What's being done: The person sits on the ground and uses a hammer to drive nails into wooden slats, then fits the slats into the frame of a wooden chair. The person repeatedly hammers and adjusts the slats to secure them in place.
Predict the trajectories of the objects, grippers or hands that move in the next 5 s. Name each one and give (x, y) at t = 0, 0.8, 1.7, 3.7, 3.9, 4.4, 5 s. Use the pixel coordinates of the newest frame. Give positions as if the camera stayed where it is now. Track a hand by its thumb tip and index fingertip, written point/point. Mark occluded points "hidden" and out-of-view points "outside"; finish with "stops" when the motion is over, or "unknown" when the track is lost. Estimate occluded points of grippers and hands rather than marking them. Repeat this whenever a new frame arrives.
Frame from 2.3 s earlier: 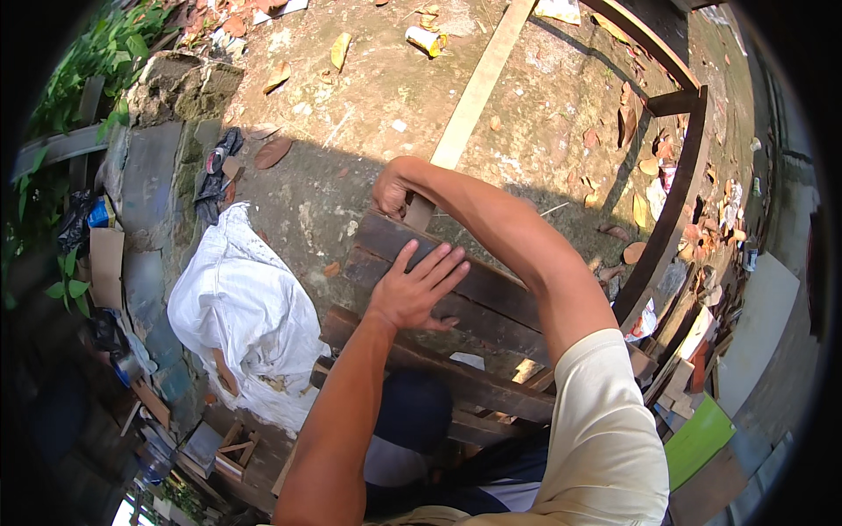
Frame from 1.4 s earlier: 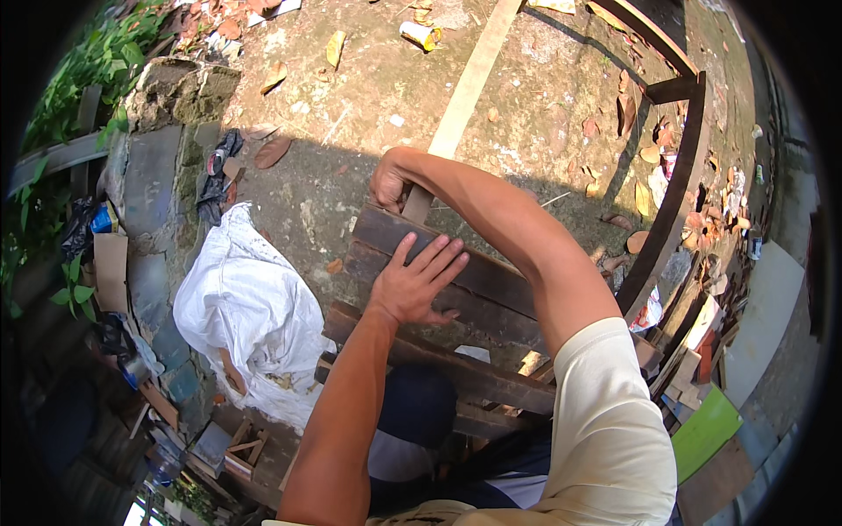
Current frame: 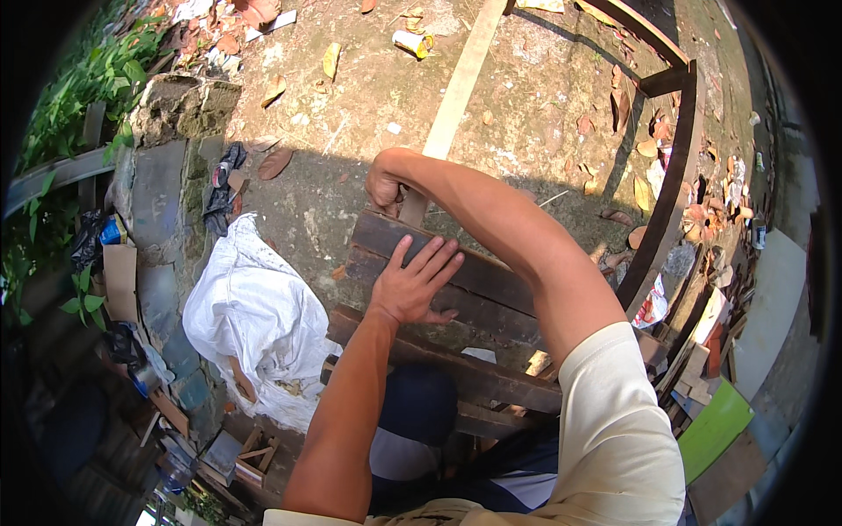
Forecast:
long dark wooden plank: (480, 275) (480, 275) (543, 286) (518, 343) (512, 376) (503, 388) (501, 390)
small thin marking pencil: hidden (525, 230) (563, 275) hidden hidden (506, 402) (518, 404)
left hand: (450, 313)/(458, 256) (447, 310)/(456, 253) (434, 278)/(449, 232) (472, 403)/(467, 391) (491, 390)/(497, 375) (472, 385)/(488, 357) (470, 387)/(485, 362)
right hand: (397, 218)/(392, 222) (532, 224)/(534, 227) (565, 277)/(566, 280) (553, 337)/(555, 338) (544, 360)/(547, 359) (508, 404)/(510, 402) (516, 405)/(517, 400)

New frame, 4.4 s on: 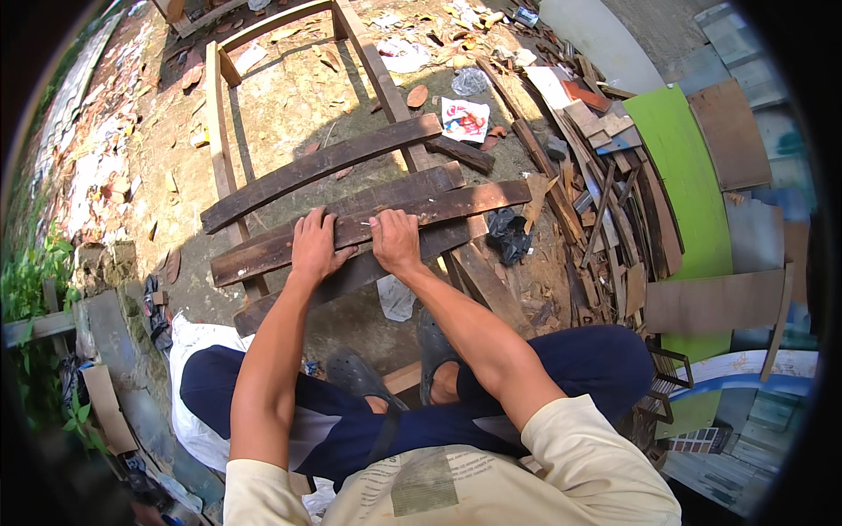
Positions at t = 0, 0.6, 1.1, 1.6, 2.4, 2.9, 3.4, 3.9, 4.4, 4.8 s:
long dark wooden plank: (368, 225) (367, 227) (367, 232) (351, 228) (360, 198) (367, 187) stops
small thin marking pencil: (370, 222) (379, 214) (429, 193) (492, 189) hidden hidden hidden hidden hidden hidden
left hand: (351, 251)/(332, 216) (347, 251)/(328, 216) (318, 262)/(304, 228) (303, 264)/(290, 229) (355, 221)/(333, 183) (431, 259)/(436, 213) (421, 263)/(432, 217) (461, 250)/(456, 214) (538, 308)/(531, 291) (528, 325)/(516, 309)
right hand: (370, 220)/(377, 223) (373, 213)/(380, 216) (431, 189)/(435, 193) (497, 190)/(489, 197) (472, 211)/(476, 217) (456, 227)/(464, 230) (451, 225)/(459, 229) (482, 224)/(484, 228) (543, 306)/(545, 306) (568, 328)/(574, 324)

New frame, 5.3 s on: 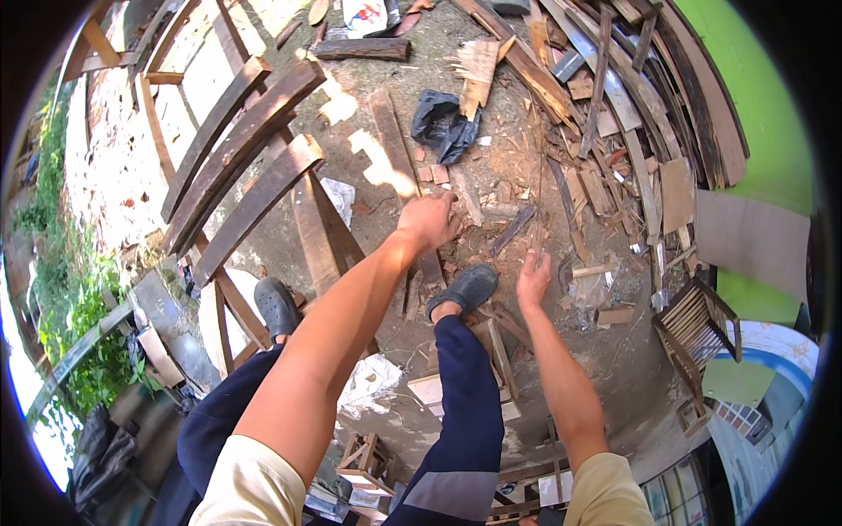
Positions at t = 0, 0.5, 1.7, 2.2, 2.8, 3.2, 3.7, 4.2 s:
long dark wooden plank: (237, 147) (240, 158) (251, 153) (251, 164) (251, 159) stops
hand saw with wooden handle: (539, 217) (371, 189) (370, 201) (327, 184) (275, 126) (271, 135) (264, 123) (246, 115)
left hand: (456, 218)/(449, 200) (282, 139)/(244, 116) (284, 135)/(265, 115) (291, 137)/(275, 118) (296, 96)/(297, 99) (302, 100)/(305, 102) stops
right hand: (529, 250)/(533, 255) (356, 225)/(382, 223) (363, 287)/(390, 282) (336, 277)/(357, 262) (304, 198)/(316, 193) (299, 205)/(315, 183) (298, 209)/(310, 174) (275, 208)/(293, 172)

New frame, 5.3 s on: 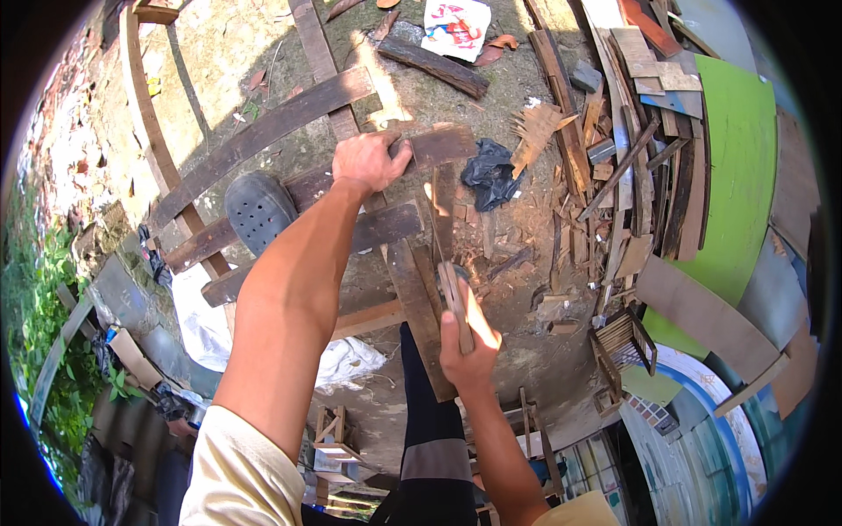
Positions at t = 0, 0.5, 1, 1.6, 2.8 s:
hand saw with wooden handle: (435, 230) (448, 248) (427, 189) (432, 212) (455, 228)
left hand: (410, 144)/(397, 141) (410, 164)/(365, 127) (387, 192)/(372, 140) unknown
right hand: (450, 307)/(463, 274) (460, 335)/(480, 293) (442, 280)/(452, 230) (449, 306)/(460, 253) (474, 320)/(488, 271)

